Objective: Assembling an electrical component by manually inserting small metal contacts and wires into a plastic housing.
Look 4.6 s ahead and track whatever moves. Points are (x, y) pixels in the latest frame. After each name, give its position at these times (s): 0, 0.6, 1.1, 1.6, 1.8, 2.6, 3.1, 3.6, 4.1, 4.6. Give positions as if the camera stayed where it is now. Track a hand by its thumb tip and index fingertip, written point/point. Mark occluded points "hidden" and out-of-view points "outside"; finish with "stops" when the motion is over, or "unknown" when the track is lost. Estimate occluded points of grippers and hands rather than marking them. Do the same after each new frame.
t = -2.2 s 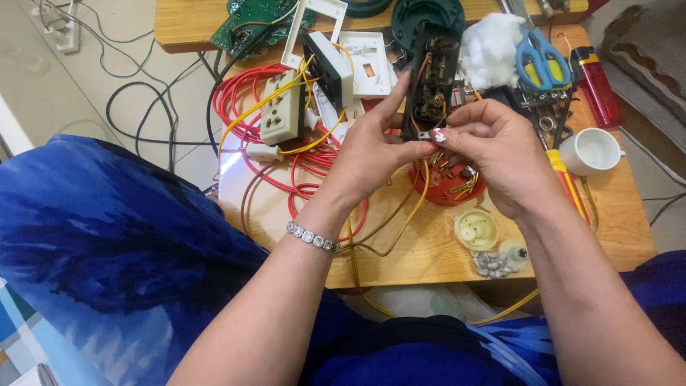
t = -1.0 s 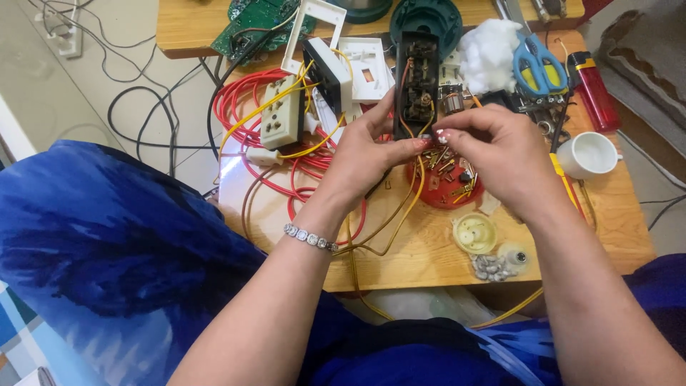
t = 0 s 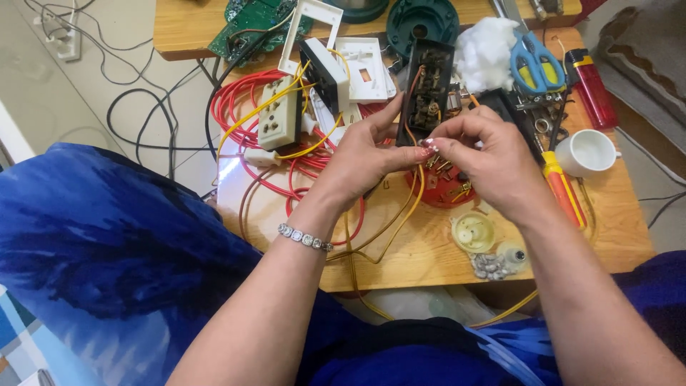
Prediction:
black socket housing: (426, 91) (427, 86) (426, 85) (428, 76) (415, 75) (415, 76) (399, 73) (394, 62) (392, 61) (389, 68)
yellow and brown wire: (408, 214) (411, 210) (408, 210) (406, 208) (402, 205) (405, 205) (398, 201) (396, 198) (404, 201) (407, 201)
small metal clamp plate: hidden hidden hidden hidden (419, 134) (413, 129) (410, 125) (407, 121) (406, 119) (404, 125)
left hand: (421, 157)/(414, 93) (429, 154)/(404, 93) (427, 151)/(402, 88) (421, 137)/(405, 88) (411, 132)/(395, 88) (413, 131)/(396, 86) (405, 121)/(385, 83) (402, 119)/(382, 79) (400, 120)/(388, 87) (396, 126)/(384, 95)
right hand: (442, 145)/(437, 145) (432, 131)/(455, 123) (424, 134)/(447, 117) (422, 131)/(445, 115) (431, 121)/(443, 112) (424, 132)/(442, 112) (415, 138)/(432, 120) (409, 135)/(400, 143) (413, 133)/(400, 137) (402, 141)/(403, 142)

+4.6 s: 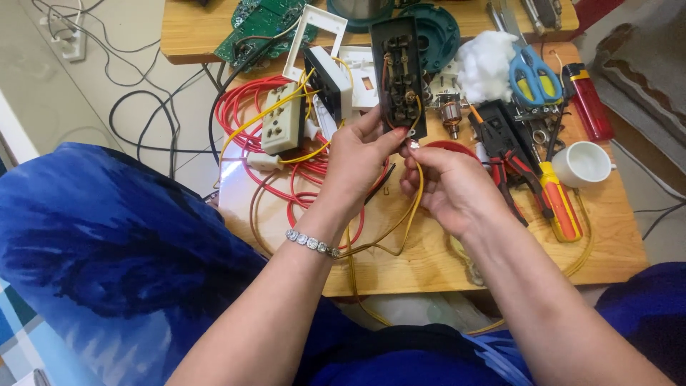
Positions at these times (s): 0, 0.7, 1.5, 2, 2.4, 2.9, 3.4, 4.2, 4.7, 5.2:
black socket housing: (399, 77) (393, 94) (395, 88) (395, 82) (393, 79) (407, 100) (409, 102) (404, 95) (405, 91) (402, 89)
left hand: (404, 133)/(392, 103) (405, 138)/(396, 121) (406, 137)/(399, 112) (407, 137)/(399, 109) (410, 136)/(399, 107) (413, 153)/(401, 121) (413, 153)/(399, 121) (416, 148)/(399, 119) (418, 149)/(400, 114) (422, 146)/(406, 118)
right hand: (409, 149)/(410, 150) (411, 158)/(408, 157) (414, 153)/(411, 151) (412, 146)/(411, 149) (410, 147)/(411, 147) (472, 175)/(476, 168) (461, 189)/(461, 182) (436, 158)/(436, 153) (432, 155)/(431, 152) (430, 151)/(429, 154)

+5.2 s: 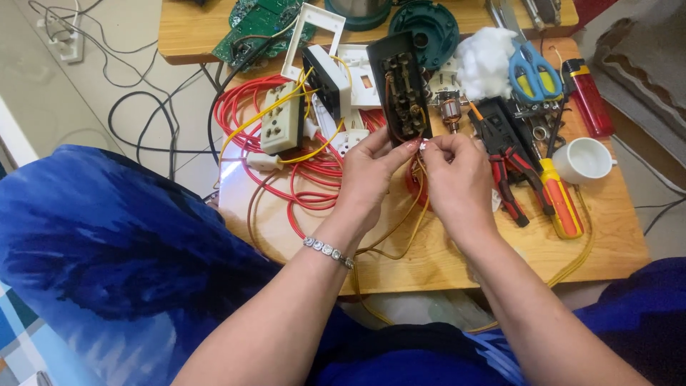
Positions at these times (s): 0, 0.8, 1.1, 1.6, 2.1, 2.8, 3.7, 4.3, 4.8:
black socket housing: (400, 88) (396, 87) (395, 86) (395, 86) (385, 110) (391, 107) (390, 115) stops
left hand: (420, 146)/(404, 117) (410, 142)/(400, 119) (409, 141)/(400, 118) (410, 142)/(401, 119) (404, 143)/(395, 133) (410, 146)/(401, 134) (410, 146)/(399, 140) stops
right hand: (428, 151)/(427, 153) (426, 145)/(426, 145) (427, 143)/(427, 141) (421, 153)/(423, 144) (430, 151)/(422, 135) (424, 153)/(421, 141) (421, 148)/(420, 146) stops

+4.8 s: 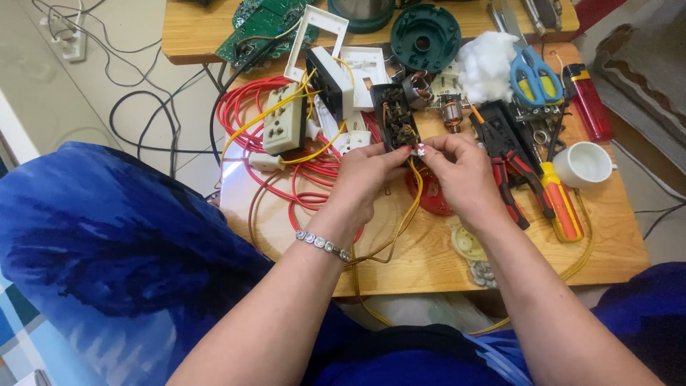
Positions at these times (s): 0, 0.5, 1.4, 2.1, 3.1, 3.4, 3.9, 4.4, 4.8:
black socket housing: (394, 118) (394, 122) (394, 122) (394, 120) (395, 115) (392, 107) (391, 100) stops
left hand: (410, 146)/(398, 142) (410, 145)/(397, 144) (411, 145)/(396, 146) (401, 145)/(394, 145) (405, 152)/(395, 142) (404, 151)/(393, 138) (402, 146)/(389, 133) stops

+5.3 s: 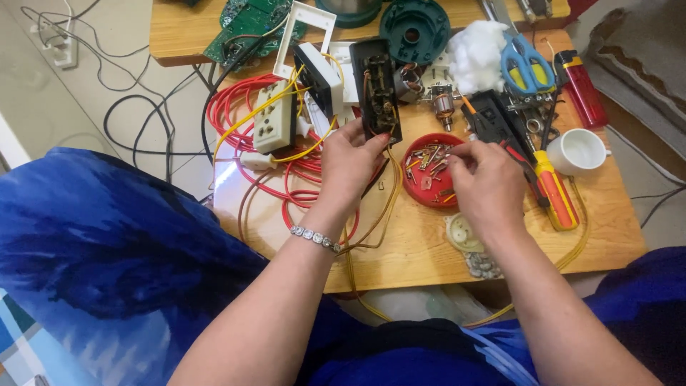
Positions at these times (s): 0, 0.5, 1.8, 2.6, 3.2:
red and black pliers: (514, 159) (488, 152) (466, 149) stops
small orange tester screwdriver: (473, 116) (473, 116) (492, 113) (426, 163) (421, 163)
right hand: (451, 165)/(452, 158) (495, 157)/(499, 155) (506, 148)/(497, 136) (435, 178)/(429, 165) (437, 176)/(432, 164)

